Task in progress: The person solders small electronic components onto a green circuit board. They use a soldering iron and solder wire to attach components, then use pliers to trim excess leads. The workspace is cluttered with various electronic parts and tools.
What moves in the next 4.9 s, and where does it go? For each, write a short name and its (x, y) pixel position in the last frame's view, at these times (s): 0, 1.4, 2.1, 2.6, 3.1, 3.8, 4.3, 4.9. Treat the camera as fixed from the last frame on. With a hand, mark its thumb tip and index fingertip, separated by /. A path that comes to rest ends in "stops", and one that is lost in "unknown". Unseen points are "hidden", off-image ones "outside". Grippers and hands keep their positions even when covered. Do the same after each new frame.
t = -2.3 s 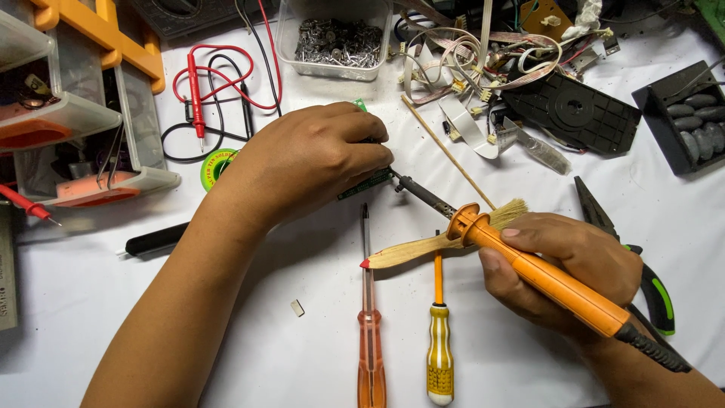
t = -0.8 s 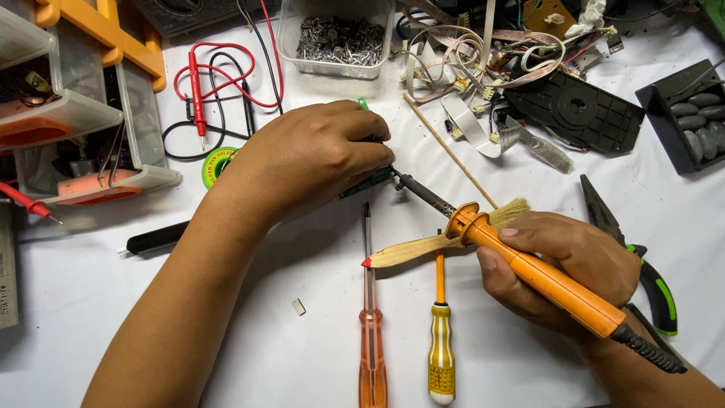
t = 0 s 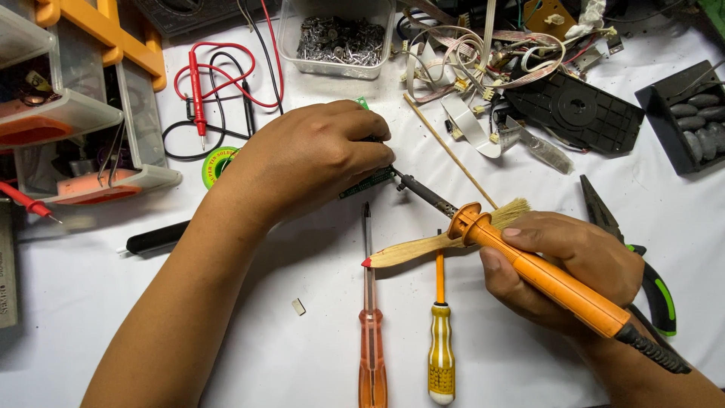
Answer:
orange soldering iron: (513, 255) (548, 260) (584, 242) outside outside outside outside outside
small green circuit board: (367, 177) (370, 176) (374, 174) (353, 153) stops
left hand: (365, 155)/(365, 160) (362, 154)/(364, 158) (375, 156)/(379, 156) (361, 131)/(345, 126) (183, 225)/(192, 207) (195, 235)/(200, 211) (209, 236)/(209, 215) (155, 213)/(165, 208)
right hand: (488, 247)/(515, 239) (529, 246)/(555, 237) (570, 227)/(598, 228) outside outside outside outside outside

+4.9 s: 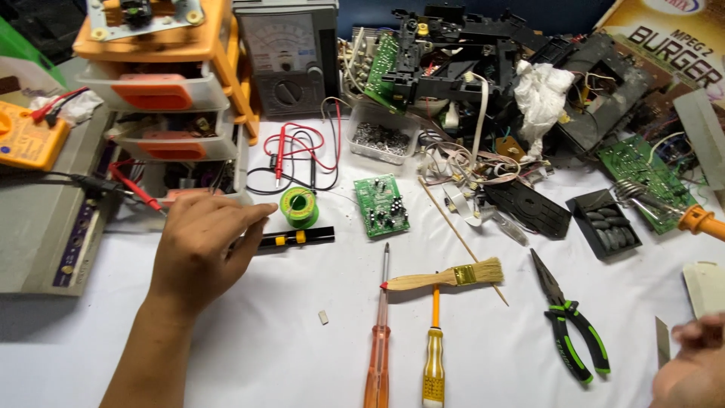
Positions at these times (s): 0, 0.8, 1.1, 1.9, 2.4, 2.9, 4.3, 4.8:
left hand: (256, 215)/(269, 212) (268, 237)/(282, 216) (268, 238)/(280, 218) (275, 241)/(285, 221) (278, 240)/(289, 221) (279, 238)/(289, 223) (356, 234)/(375, 173) (362, 227)/(398, 163)
right hand: outside (401, 235)/(355, 178) (392, 229)/(344, 177) (458, 191)/(460, 184) (448, 202)/(457, 208) (452, 200)/(459, 204) (440, 223)/(434, 221) (432, 234)/(424, 228)

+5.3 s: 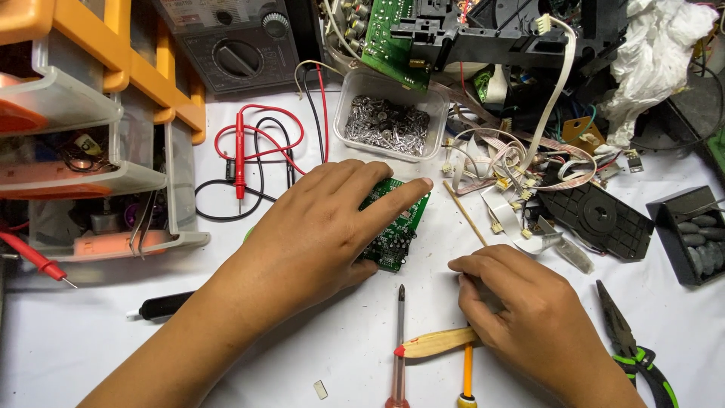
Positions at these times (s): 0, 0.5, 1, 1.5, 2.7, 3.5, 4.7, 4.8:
green spool of solder wire: (264, 251) (264, 251) (279, 259) (294, 266) (259, 251) (272, 250) (258, 239) (256, 238)
left hand: (368, 270)/(420, 186) (388, 276)/(397, 173) (337, 250)/(332, 215) (306, 237)/(300, 243) (387, 276)/(378, 273) (392, 279)/(394, 277) (371, 257)/(362, 260) (370, 264)/(366, 261)
right hand: (467, 279)/(453, 268) (457, 278)/(450, 258) outside outside outside (647, 342)/(645, 322) (564, 329)/(562, 314) (563, 331)/(562, 313)

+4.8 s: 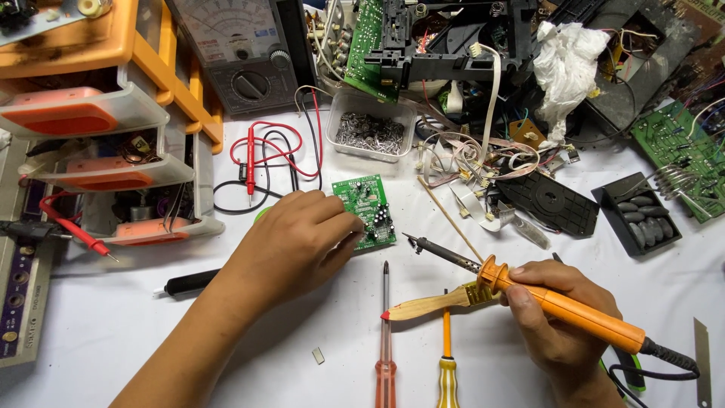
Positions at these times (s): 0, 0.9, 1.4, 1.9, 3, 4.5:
orange soldering iron: (532, 295) (510, 294) (506, 294) (541, 297) (516, 298) (504, 299)
green spool of solder wire: (263, 215) (272, 225) (272, 224) (263, 219) (273, 226) (274, 225)
left hand: (354, 235)/(351, 233) (372, 232)/(367, 231) (374, 231)/(365, 234) (353, 212)/(353, 210) (377, 234)/(357, 237) (371, 229)/(356, 237)
right hand: (517, 286)/(517, 274) (489, 285)/(492, 273) (485, 285)/(489, 273) (524, 285)/(528, 275) (496, 286)/(498, 275) (484, 286)/(489, 275)

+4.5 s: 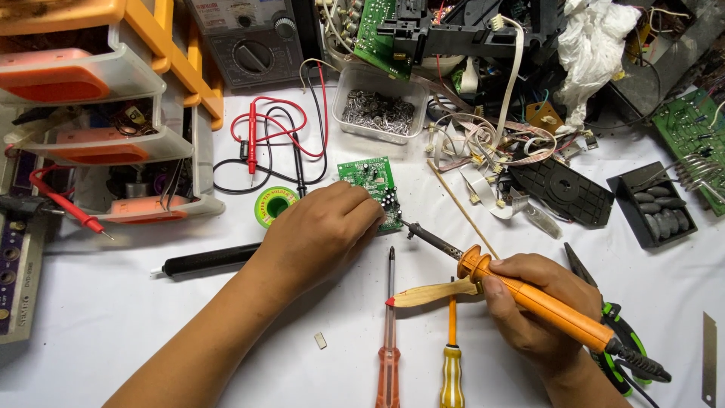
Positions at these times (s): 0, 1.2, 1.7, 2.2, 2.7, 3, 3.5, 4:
left hand: (377, 213)/(361, 221) (375, 213)/(360, 221) (377, 213)/(361, 222) (367, 212)/(363, 221) (379, 210)/(364, 216) (372, 204)/(364, 212) stops

